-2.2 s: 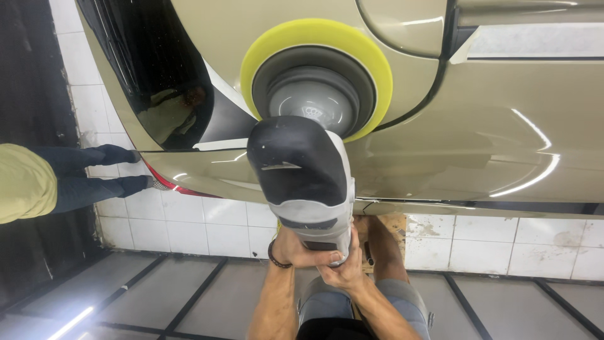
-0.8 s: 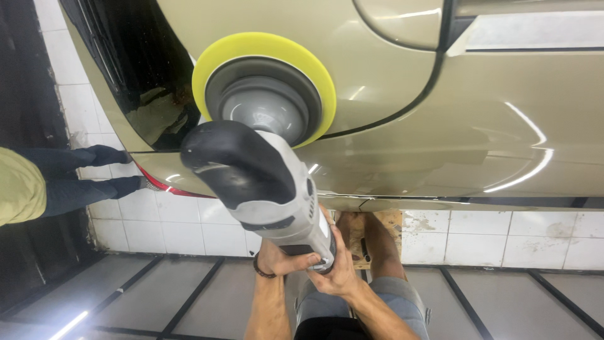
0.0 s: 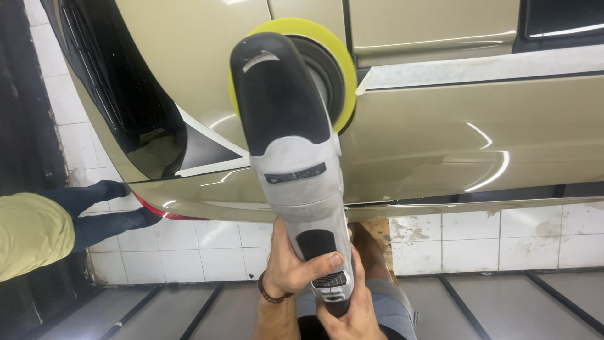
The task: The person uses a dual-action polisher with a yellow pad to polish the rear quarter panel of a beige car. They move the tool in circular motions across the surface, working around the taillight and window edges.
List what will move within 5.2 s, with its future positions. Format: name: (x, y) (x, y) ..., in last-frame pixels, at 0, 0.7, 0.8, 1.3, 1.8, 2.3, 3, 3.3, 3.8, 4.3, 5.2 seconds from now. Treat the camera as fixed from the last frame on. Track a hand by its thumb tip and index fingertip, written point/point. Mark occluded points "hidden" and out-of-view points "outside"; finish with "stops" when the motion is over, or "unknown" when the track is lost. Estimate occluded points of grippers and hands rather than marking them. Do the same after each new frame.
grey and black polisher with yellow pad: (296, 170) (242, 178) (233, 180) (277, 157) (286, 146) (229, 164) (299, 134) (259, 132) (233, 136) (260, 128) (189, 122)
left hand: (342, 261)/(344, 236) (280, 255)/(289, 226) (273, 254)/(279, 222) (281, 258)/(276, 211) (293, 261)/(285, 204) (271, 245)/(264, 208) (292, 258)/(295, 197) (273, 247)/(274, 203) (255, 242)/(257, 208) (266, 251)/(275, 201) (201, 244)/(237, 192)
right hand: (324, 304)/(357, 247) (303, 294)/(323, 238) (301, 292)/(320, 236) (309, 289)/(338, 234) (309, 291)/(327, 257) (291, 295)/(309, 233) (320, 299)/(343, 258) (303, 298)/(327, 236) (302, 299)/(319, 237) (320, 301)/(338, 252) (304, 286)/(309, 242)

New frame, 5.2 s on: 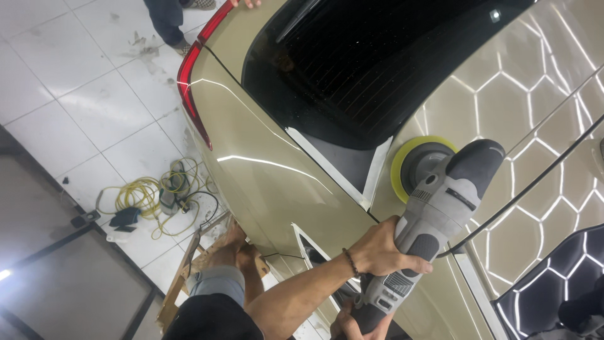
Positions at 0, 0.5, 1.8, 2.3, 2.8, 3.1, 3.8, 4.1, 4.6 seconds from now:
grey and black polisher with yellow pad: (444, 203) (451, 199) (463, 192) (426, 166) (454, 180) (476, 190) (471, 190) (484, 192) (453, 157)
left hand: (431, 274)/(418, 250) (439, 269)/(424, 249) (465, 260)/(442, 236) (433, 238)/(414, 213) (457, 253)/(434, 230) (475, 265)/(448, 238) (471, 262)/(441, 233) (481, 263)/(455, 240) (457, 223)/(438, 205)
right hand: (344, 312)/(374, 293) (356, 317)/(376, 301) (367, 311)/(387, 297) (358, 309)/(382, 273) (376, 322)/(390, 297) (390, 323)/(411, 302) (386, 327)/(407, 304) (394, 324)/(414, 302) (382, 297)/(406, 264)

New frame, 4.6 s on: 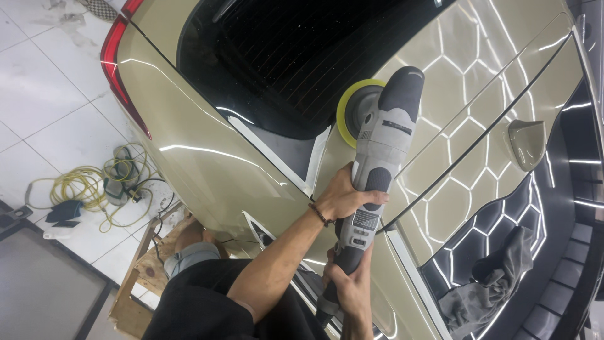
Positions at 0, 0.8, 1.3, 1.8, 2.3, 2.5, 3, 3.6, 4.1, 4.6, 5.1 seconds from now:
grey and black polisher with yellow pad: (388, 142) (423, 169) (413, 140) (411, 125) (426, 121) (435, 142) (436, 124) (425, 101) (413, 157) (392, 175) (395, 187)
left hand: (388, 202)/(375, 186) (421, 229)/(407, 220) (412, 200)/(400, 190) (412, 185)/(401, 174) (424, 182)/(410, 172) (429, 200)/(414, 192) (429, 182)/(410, 165) (411, 155)/(393, 143) (407, 219)/(389, 198) (383, 239)/(367, 216) (388, 249)/(371, 224)
right hand: (327, 271)/(349, 239) (349, 287)/(368, 264) (347, 264)/(365, 241) (347, 251)/(365, 228) (353, 250)/(373, 228) (356, 258)/(375, 234) (356, 238)/(377, 213) (355, 221)/(389, 180) (334, 276)/(370, 233) (320, 300)/(356, 254) (320, 310)/(358, 263)

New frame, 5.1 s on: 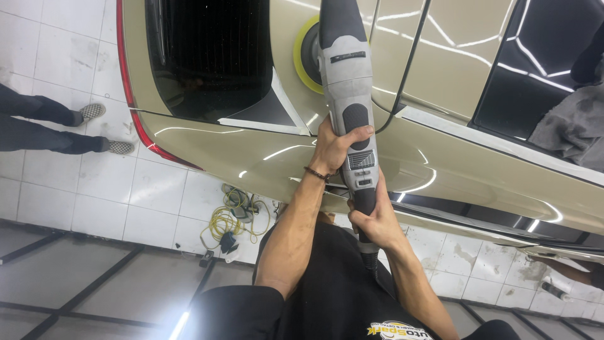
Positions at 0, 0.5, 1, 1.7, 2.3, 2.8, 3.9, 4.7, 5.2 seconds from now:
grey and black polisher with yellow pad: (348, 74) (343, 75) (302, 82) (334, 115) (363, 112) (366, 92) (361, 82) (374, 94) (346, 51)
left hand: (376, 135)/(359, 122) (371, 136)/(353, 126) (339, 139)/(325, 130) (363, 174)/(347, 161) (382, 176)/(368, 163) (391, 159)/(376, 145) (384, 145)/(368, 136) (394, 160)/(379, 148) (372, 114)/(356, 109)
right hand: (349, 220)/(366, 163) (344, 216)/(362, 163) (328, 218)/(342, 159) (346, 249)/(363, 194) (357, 247)/(380, 193) (358, 232)/(380, 178) (352, 223)/(375, 173) (357, 233)/(382, 183) (337, 200)/(362, 148)

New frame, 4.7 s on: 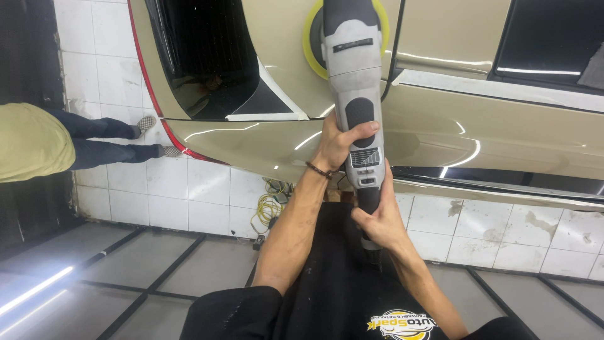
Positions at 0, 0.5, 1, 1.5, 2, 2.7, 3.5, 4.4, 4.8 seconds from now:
grey and black polisher with yellow pad: (353, 62) (311, 23) (260, 7) outside outside outside outside (254, 0) (254, 11)
left hand: (384, 133)/(369, 121) (346, 87)/(335, 84) (305, 62)/(300, 59) (309, 42)/(306, 44) (387, 26)/(382, 25) outside/(316, 3) outside (306, 49)/(309, 45) (306, 58)/(309, 53)
right hand: (355, 215)/(380, 159) (329, 183)/(351, 124) (309, 161)/(325, 101) (313, 147)/(319, 84) (363, 144)/(371, 97) (315, 120)/(316, 72) (341, 119)/(344, 77) (324, 152)/(320, 101) (324, 160)/(319, 116)

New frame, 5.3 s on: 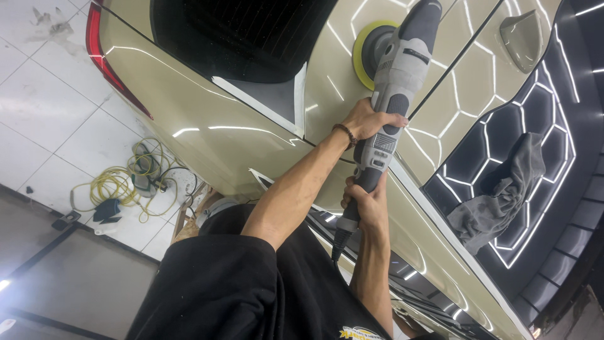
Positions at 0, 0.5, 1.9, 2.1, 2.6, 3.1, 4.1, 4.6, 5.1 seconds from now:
grey and black polisher with yellow pad: (407, 69) (338, 64) (313, 122) (326, 145) (302, 130) (287, 137) (253, 133) (283, 169) (261, 150)
left hand: (410, 129)/(391, 120) (360, 128)/(344, 116) (324, 186)/(326, 167) (337, 193)/(335, 178) (329, 184)/(332, 175) (324, 189)/(326, 179) (295, 181)/(301, 172) (288, 214)/(296, 198) (286, 200)/(300, 185)
right hand: (347, 195)/(367, 163) (317, 202)/(335, 158) (287, 230)/(321, 194) (275, 240)/(312, 217) (266, 236)/(300, 206) (250, 232)/(284, 209) (233, 230)/(266, 208) (256, 216)/(260, 212) (239, 224)/(275, 210)

